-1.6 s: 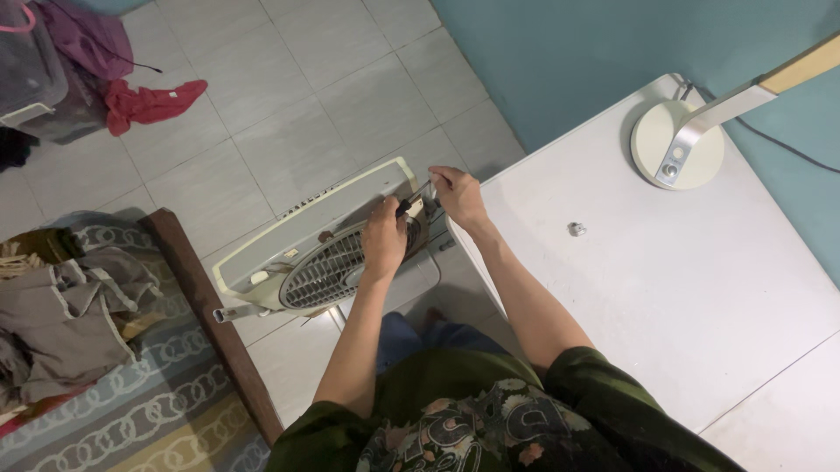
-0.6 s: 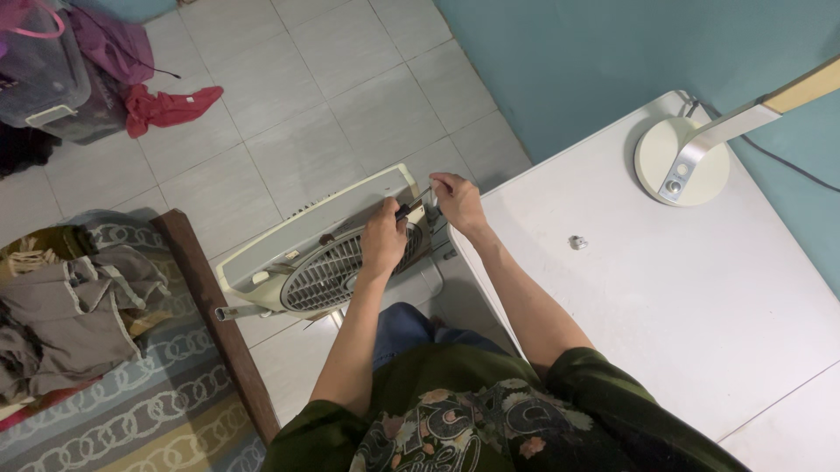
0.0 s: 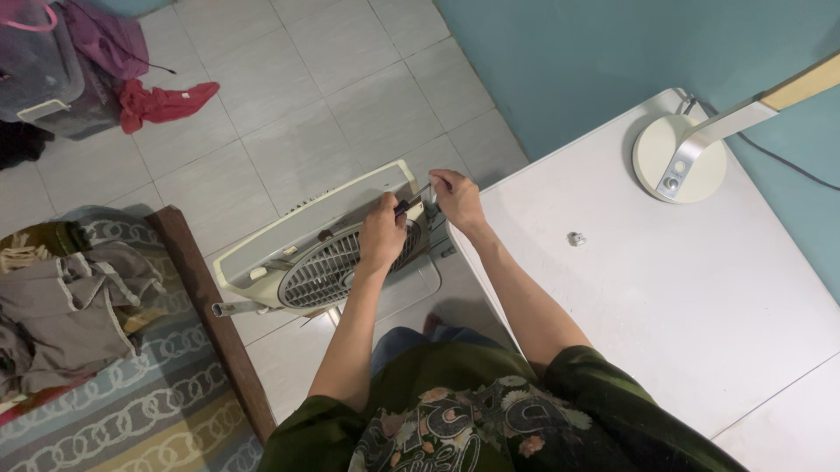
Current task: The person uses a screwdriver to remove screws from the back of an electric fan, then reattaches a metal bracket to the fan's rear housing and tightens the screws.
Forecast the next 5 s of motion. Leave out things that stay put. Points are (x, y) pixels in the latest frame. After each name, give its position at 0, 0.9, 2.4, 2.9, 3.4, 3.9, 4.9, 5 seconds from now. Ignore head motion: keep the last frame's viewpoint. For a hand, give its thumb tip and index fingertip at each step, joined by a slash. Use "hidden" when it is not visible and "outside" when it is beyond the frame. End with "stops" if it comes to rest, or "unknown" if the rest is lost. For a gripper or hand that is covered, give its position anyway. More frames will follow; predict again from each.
black-handled screwdriver: (407, 203) (402, 201) (403, 200) (403, 199) (404, 196) (405, 191) (416, 191) (416, 189)
left hand: (403, 214)/(395, 207) (397, 212)/(389, 203) (405, 208)/(393, 205) (402, 207)/(393, 200) (399, 208)/(395, 198) (401, 202)/(398, 186) (415, 199)/(408, 186) (415, 198)/(407, 187)
right hand: (430, 174)/(429, 167) (425, 173)/(423, 165) (428, 171)/(426, 164) (426, 169)/(423, 160) (425, 169)/(423, 160) (429, 165)/(427, 156) (446, 170)/(441, 161) (447, 170)/(441, 161)

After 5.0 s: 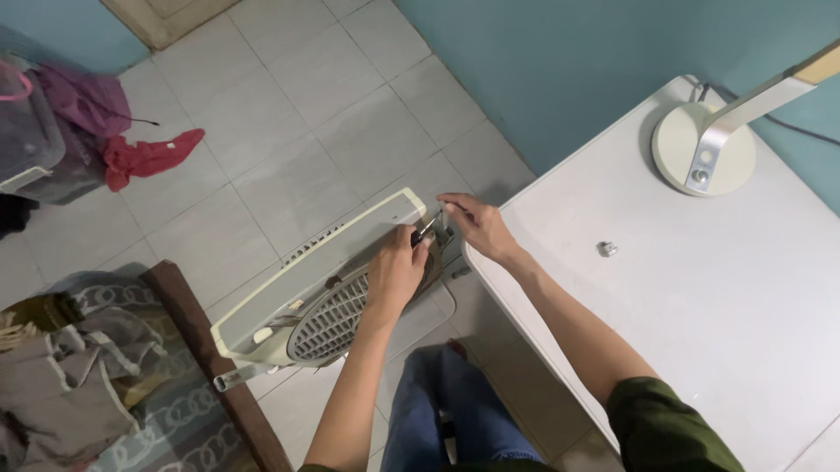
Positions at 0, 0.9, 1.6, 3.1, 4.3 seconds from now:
black-handled screwdriver: (420, 232) (417, 225) (418, 213) (419, 199) (400, 202)
left hand: (421, 242)/(411, 231) (418, 239)/(411, 227) (407, 233)/(409, 220) (404, 214)/(411, 189) (422, 165)/(429, 160)
right hand: (450, 209)/(442, 200) (448, 210)/(440, 185) (444, 201)/(439, 172) (424, 196)/(411, 199) (404, 197)/(402, 192)

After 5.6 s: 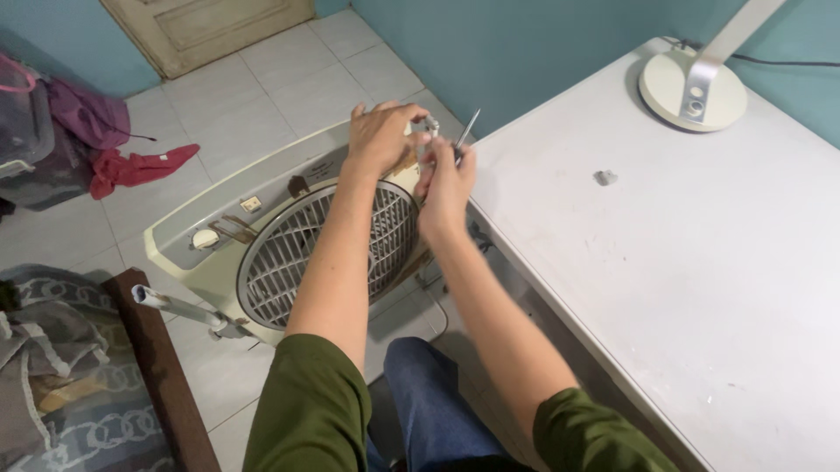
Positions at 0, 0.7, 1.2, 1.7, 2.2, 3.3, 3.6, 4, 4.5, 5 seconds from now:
black-handled screwdriver: (459, 144) (617, 160) (612, 166) (562, 169) (514, 193) (309, 250) (234, 250) (185, 248) (159, 265) (165, 253)
small gray end cap: (605, 177) (595, 179) (591, 175) (546, 185) (495, 209) (269, 311) (181, 313) (146, 311) stops
left hand: (427, 133)/(427, 115) (437, 141)/(438, 116) (511, 185)/(516, 173) (522, 182)/(519, 165) (483, 197)/(482, 187) (220, 313)/(189, 300) (143, 303)/(149, 270) (149, 292)/(175, 267) stops
right hand: (441, 140)/(443, 146) (594, 177)/(607, 165) (589, 178)/(602, 171) (538, 193)/(540, 167) (499, 205)/(491, 189) (288, 273)/(281, 266) (204, 272)/(206, 267) (167, 274)/(174, 268) (157, 288)/(174, 269) (152, 274)/(179, 269)

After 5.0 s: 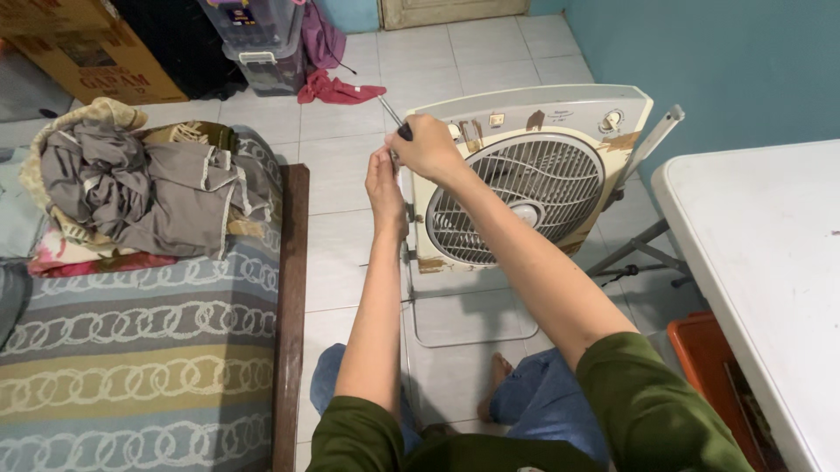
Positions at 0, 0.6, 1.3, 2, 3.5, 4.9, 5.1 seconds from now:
black-handled screwdriver: (402, 126) (413, 134) (417, 136) (574, 144) (803, 245) (610, 235) (568, 246)
small gray end cap: (391, 152) hidden hidden (378, 165) stops
left hand: (382, 148)/(399, 143) (381, 142)/(405, 132) (381, 145)/(401, 147) (547, 175)/(543, 158) (720, 304)/(732, 294) (576, 237)/(585, 240) (544, 241)/(551, 243)
right hand: (387, 136)/(401, 143) (392, 141)/(396, 143) (390, 138)/(409, 138) (553, 141)/(553, 149) (794, 243)/(790, 239) (600, 243)/(608, 234) (565, 253)/(568, 241)

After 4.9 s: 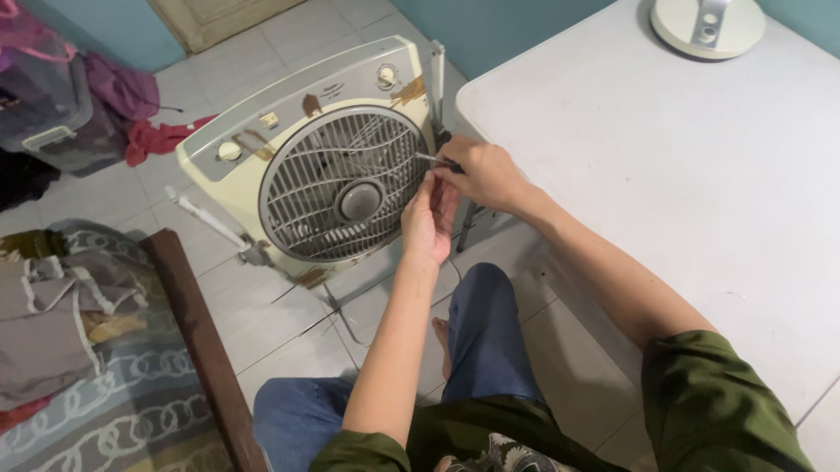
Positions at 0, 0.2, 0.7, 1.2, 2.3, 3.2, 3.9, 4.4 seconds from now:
black-handled screwdriver: (446, 164) (415, 190) (384, 201) (367, 223) (286, 207) (261, 193) (241, 194) (237, 192)
small metal screw: hidden hidden hidden (318, 224) (238, 214) (206, 197) (185, 199) (180, 196)
left hand: (427, 178)/(437, 177) (403, 194)/(411, 193) (342, 221)/(348, 216) (327, 229)/(334, 224) (254, 209)/(264, 208) (227, 202)/(231, 193) (209, 206)/(211, 195) (206, 205)/(206, 193)
right hand: (441, 174)/(444, 163) (416, 197)/(413, 185) (380, 213)/(376, 190) (370, 236)/(353, 212) (300, 221)/(268, 198) (262, 206)/(240, 183) (247, 205)/(213, 187) (242, 206)/(208, 188)

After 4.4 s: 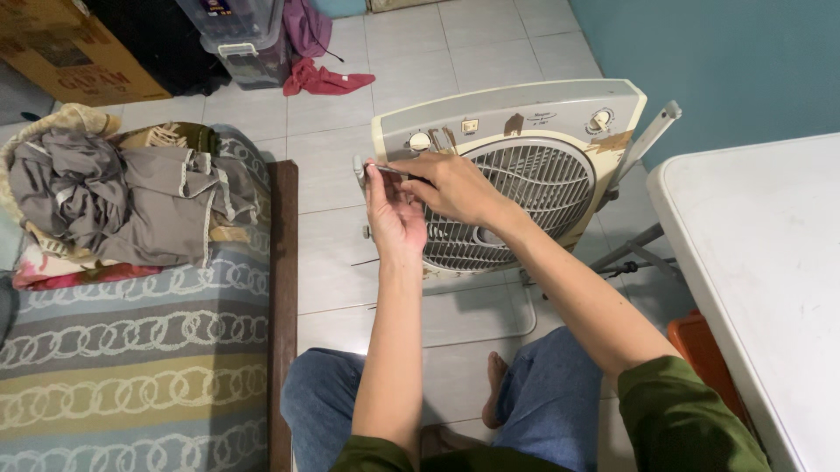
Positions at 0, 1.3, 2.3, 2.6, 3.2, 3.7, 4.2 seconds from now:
left hand: (370, 173)/(372, 161) (370, 192)/(365, 187) (355, 157)/(362, 158) (355, 158)/(360, 164) stops
right hand: (408, 191)/(387, 163) (408, 180)/(416, 153) (416, 180)/(412, 149) (416, 176)/(422, 165) (412, 182)/(423, 150) (418, 177)/(429, 159) (421, 171)/(429, 160)

